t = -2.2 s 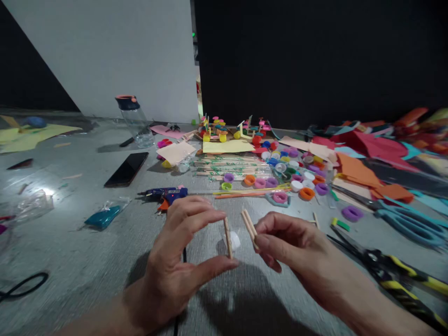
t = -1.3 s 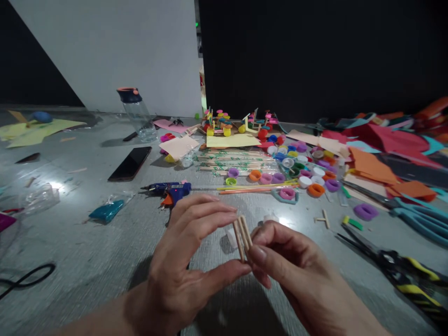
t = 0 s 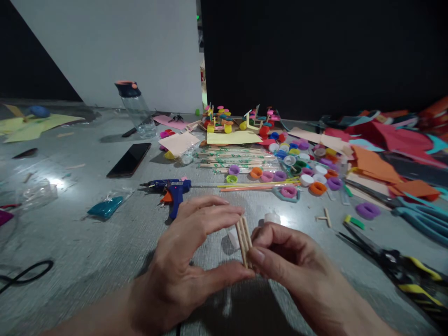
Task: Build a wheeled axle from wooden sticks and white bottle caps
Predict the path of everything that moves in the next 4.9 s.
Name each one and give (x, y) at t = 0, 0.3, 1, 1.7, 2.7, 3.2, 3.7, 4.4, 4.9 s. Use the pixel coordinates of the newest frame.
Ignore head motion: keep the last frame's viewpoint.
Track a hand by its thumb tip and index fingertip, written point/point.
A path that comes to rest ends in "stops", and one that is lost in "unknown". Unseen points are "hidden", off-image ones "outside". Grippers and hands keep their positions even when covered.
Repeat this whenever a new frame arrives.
bundle of short wooden sticks: (246, 242) (247, 242) (248, 244) (246, 244) (260, 245) (275, 259) (283, 260) stops
white bottle cap wheel: (234, 238) (234, 238) (234, 238) (234, 238) (234, 238) (234, 238) (234, 238) (254, 253) (257, 259)
left hand: (247, 270)/(241, 220) (253, 276)/(239, 210) (255, 266)/(250, 223) (248, 261)/(244, 220) (258, 289)/(241, 205) (239, 243)/(241, 222) (242, 257)/(244, 225) (253, 264)/(251, 229) (263, 287)/(262, 232)
right hand: (246, 246)/(260, 265) (249, 247)/(260, 263) (246, 248)/(259, 269) (264, 234)/(268, 261) (260, 252)/(265, 275) (294, 265)/(298, 278) (303, 238)/(301, 251) (274, 273)/(268, 236) (259, 266)/(254, 252)

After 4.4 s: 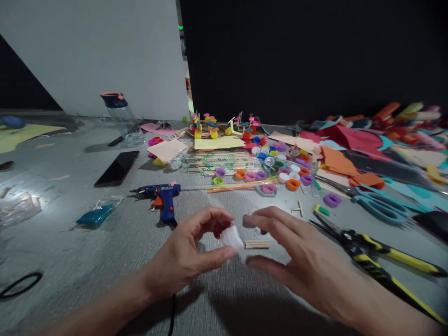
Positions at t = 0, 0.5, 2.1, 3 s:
white bottle cap wheel: (232, 239) (233, 242) (225, 241) (88, 197)
left hand: (233, 250)/(232, 221) (239, 264)/(239, 222) (228, 263)/(224, 236) (115, 209)/(52, 188)
right hand: (250, 254)/(244, 225) (238, 250)/(232, 238) (233, 251)/(225, 243) unknown

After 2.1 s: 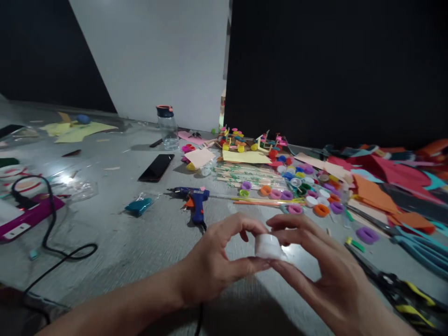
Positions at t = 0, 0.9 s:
white bottle cap wheel: (268, 247) (193, 188)
left hand: (271, 268)/(270, 243) (205, 200)/(185, 179)

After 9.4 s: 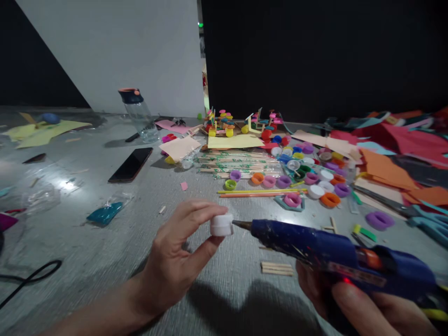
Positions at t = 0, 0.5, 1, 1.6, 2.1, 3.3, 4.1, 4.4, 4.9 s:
white bottle cap wheel: (222, 225) (224, 223) (227, 211) (243, 198) (240, 198) (240, 201) stops
blue hot glue gun: hidden hidden hidden (339, 228) (331, 229) (330, 230) (334, 238) (331, 234) (335, 237)
left hand: (217, 233)/(227, 215) (219, 231)/(229, 212) (224, 217)/(231, 204) (239, 204)/(249, 191) (237, 206)/(245, 192) stops

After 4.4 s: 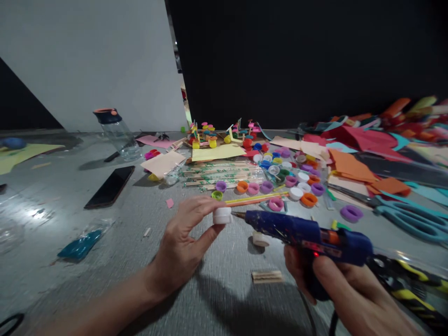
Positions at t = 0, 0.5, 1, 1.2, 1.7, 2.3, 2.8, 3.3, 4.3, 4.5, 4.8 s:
blue hot glue gun: (309, 237) (312, 240) (303, 235) (304, 236) (316, 246) (315, 246) (316, 251) (315, 250) (314, 247) (311, 247) (319, 234)
right hand: (301, 254)/(301, 280) (294, 253)/(309, 290) (293, 248)/(301, 280) (292, 251)/(290, 271) (289, 269)/(292, 289) (291, 266)/(293, 289) (287, 268)/(290, 287) unknown

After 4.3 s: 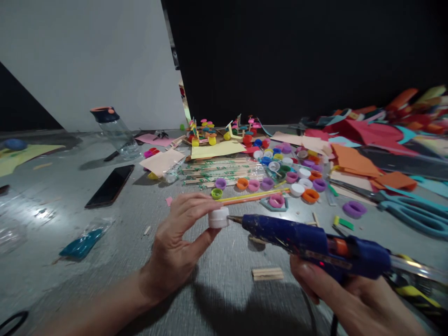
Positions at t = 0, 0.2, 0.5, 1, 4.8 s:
bundle of short wooden sticks: (267, 273) (267, 273) (267, 273) (267, 273) (213, 241)
white bottle cap wheel: (218, 217) (216, 214) (219, 214) (221, 226) (221, 226)
blue hot glue gun: (315, 245) (312, 245) (321, 231) (357, 218) hidden
left hand: (216, 224)/(224, 208) (214, 222)/(219, 207) (216, 221)/(221, 209) (228, 238)/(232, 222) (210, 245)/(209, 247)
right hand: (288, 262)/(293, 278) (291, 265)/(305, 287) (301, 246)/(329, 294) (337, 234)/(353, 300) unknown

